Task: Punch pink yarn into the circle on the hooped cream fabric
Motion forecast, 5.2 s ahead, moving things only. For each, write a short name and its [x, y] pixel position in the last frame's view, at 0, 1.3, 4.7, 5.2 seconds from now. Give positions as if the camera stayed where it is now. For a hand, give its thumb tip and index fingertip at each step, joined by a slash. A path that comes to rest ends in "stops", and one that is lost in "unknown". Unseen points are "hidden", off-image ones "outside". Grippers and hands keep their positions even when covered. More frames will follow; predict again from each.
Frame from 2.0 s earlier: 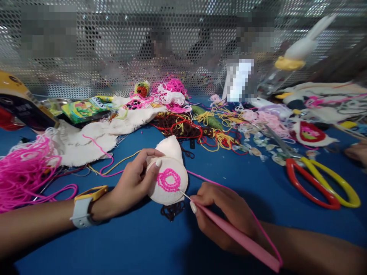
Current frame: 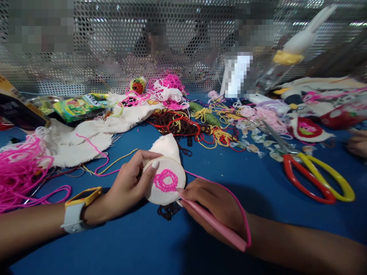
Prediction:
pink punch needle: [212, 222] [255, 233] hidden hidden
left hand: [155, 166]/[160, 159] [156, 165]/[159, 158] [352, 192]/outside [353, 189]/outside
right hand: [184, 202]/[183, 205] [208, 199]/[208, 206] unknown

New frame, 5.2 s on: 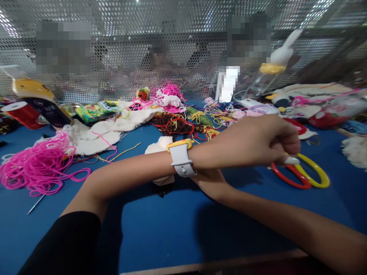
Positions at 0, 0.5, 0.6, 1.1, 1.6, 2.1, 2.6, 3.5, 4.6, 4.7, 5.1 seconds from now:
embroidery hoop with cream fabric: [162, 163] [161, 163] [161, 163] [159, 165] [160, 167] [161, 168] [162, 168] [162, 170] stops
pink punch needle: hidden hidden hidden [205, 165] [212, 178] [210, 185] [207, 189] [204, 191] [201, 194] [203, 193] [206, 191]
left hand: [284, 156]/[294, 157] [287, 153]/[292, 154] [286, 146]/[282, 146] [154, 189]/[173, 146] [160, 193]/[166, 149] [161, 190]/[164, 150] [161, 189]/[166, 151] [161, 190]/[164, 152] [159, 191]/[163, 155] stops
right hand: [180, 168]/[177, 151] [180, 167]/[177, 152] [180, 167]/[177, 153] [181, 166]/[182, 167] [182, 174]/[181, 172] [187, 176]/[180, 173] [187, 180]/[177, 174] [182, 181]/[173, 177] [182, 181]/[173, 177] [185, 183]/[175, 178] [194, 184]/[180, 176]

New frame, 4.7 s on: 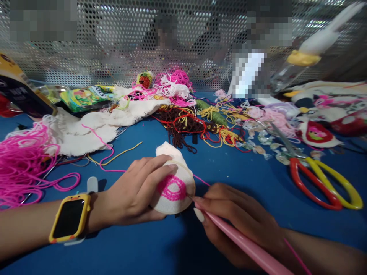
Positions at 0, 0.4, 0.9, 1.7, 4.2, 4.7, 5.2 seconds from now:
embroidery hoop with cream fabric: [173, 188] [172, 188] [171, 187] [180, 173] [211, 140] [209, 154] [190, 169]
pink punch needle: [241, 240] [250, 243] [242, 241] [259, 214] [285, 172] [314, 202] [268, 198]
dark brown yarn bundle: [178, 121] [178, 121] [178, 121] [178, 121] hidden [155, 120] [156, 83]
left hand: [168, 214]/[175, 169] [167, 213]/[173, 167] [167, 210]/[173, 168] [165, 190]/[173, 146] unknown
right hand: [206, 210]/[194, 206] [221, 217]/[208, 212] [206, 208]/[196, 205] [208, 191]/[210, 191] [237, 153]/[238, 152] [243, 174]/[244, 169] [217, 182]/[218, 178]

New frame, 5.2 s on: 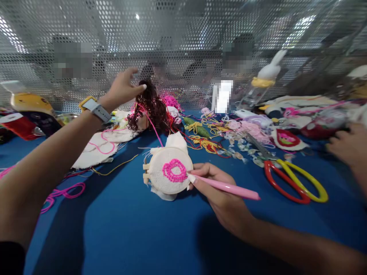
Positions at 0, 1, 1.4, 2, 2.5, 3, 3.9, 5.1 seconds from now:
embroidery hoop with cream fabric: [171, 170] [165, 169] [168, 175] [164, 169] stops
pink punch needle: [224, 186] [194, 197] [194, 219] [192, 200] [191, 199] [194, 198] [202, 201] [204, 201]
dark brown yarn bundle: [149, 108] [156, 121] stops
left hand: [145, 90]/[140, 78] [160, 167]/[160, 159] [155, 184]/[166, 166] [157, 168]/[158, 161] [156, 170]/[156, 161] [154, 168]/[153, 153] [153, 168]/[153, 152] [152, 172]/[153, 153]
right hand: [190, 178]/[192, 176] [176, 188]/[171, 184] [175, 199]/[171, 203] [176, 192]/[169, 187] [176, 190]/[169, 186] [178, 187]/[173, 187] [183, 186]/[179, 187] [184, 185]/[180, 189]

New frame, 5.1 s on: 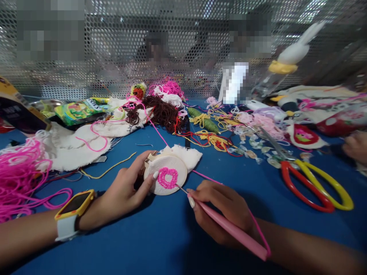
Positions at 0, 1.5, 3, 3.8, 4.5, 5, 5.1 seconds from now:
pink punch needle: [225, 224] [227, 224] [225, 222] [227, 220] [207, 206] [234, 221] [234, 221]
right hand: [196, 198]/[192, 203] [198, 199]/[193, 205] [197, 197]/[191, 202] [198, 197]/[193, 200] [187, 195]/[179, 194] [202, 197]/[196, 203] [201, 196]/[195, 202]

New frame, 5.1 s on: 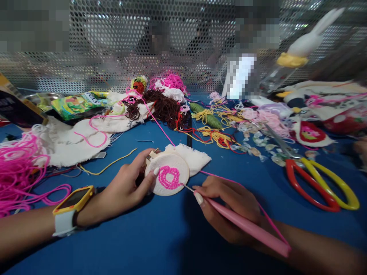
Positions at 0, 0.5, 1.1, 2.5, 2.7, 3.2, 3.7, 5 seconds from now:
embroidery hoop with cream fabric: [168, 175] [167, 174] [167, 175] [167, 175] [168, 177] [168, 177] [168, 177] [162, 161]
pink punch needle: [240, 222] [227, 217] [242, 220] [236, 216] [215, 207] [249, 224] [224, 212] [203, 191]
left hand: [156, 174]/[159, 154] [155, 173]/[158, 154] [155, 173]/[158, 154] [156, 174]/[159, 154] [156, 175]/[159, 155] [156, 175]/[159, 155] [156, 176]/[159, 155] [156, 163]/[159, 154]
right hand: [204, 195]/[198, 200] [197, 193]/[192, 200] [205, 196]/[202, 202] [202, 192]/[199, 198] [194, 192]/[186, 192] [208, 197]/[204, 201] [197, 194]/[186, 192] [197, 182]/[196, 164]

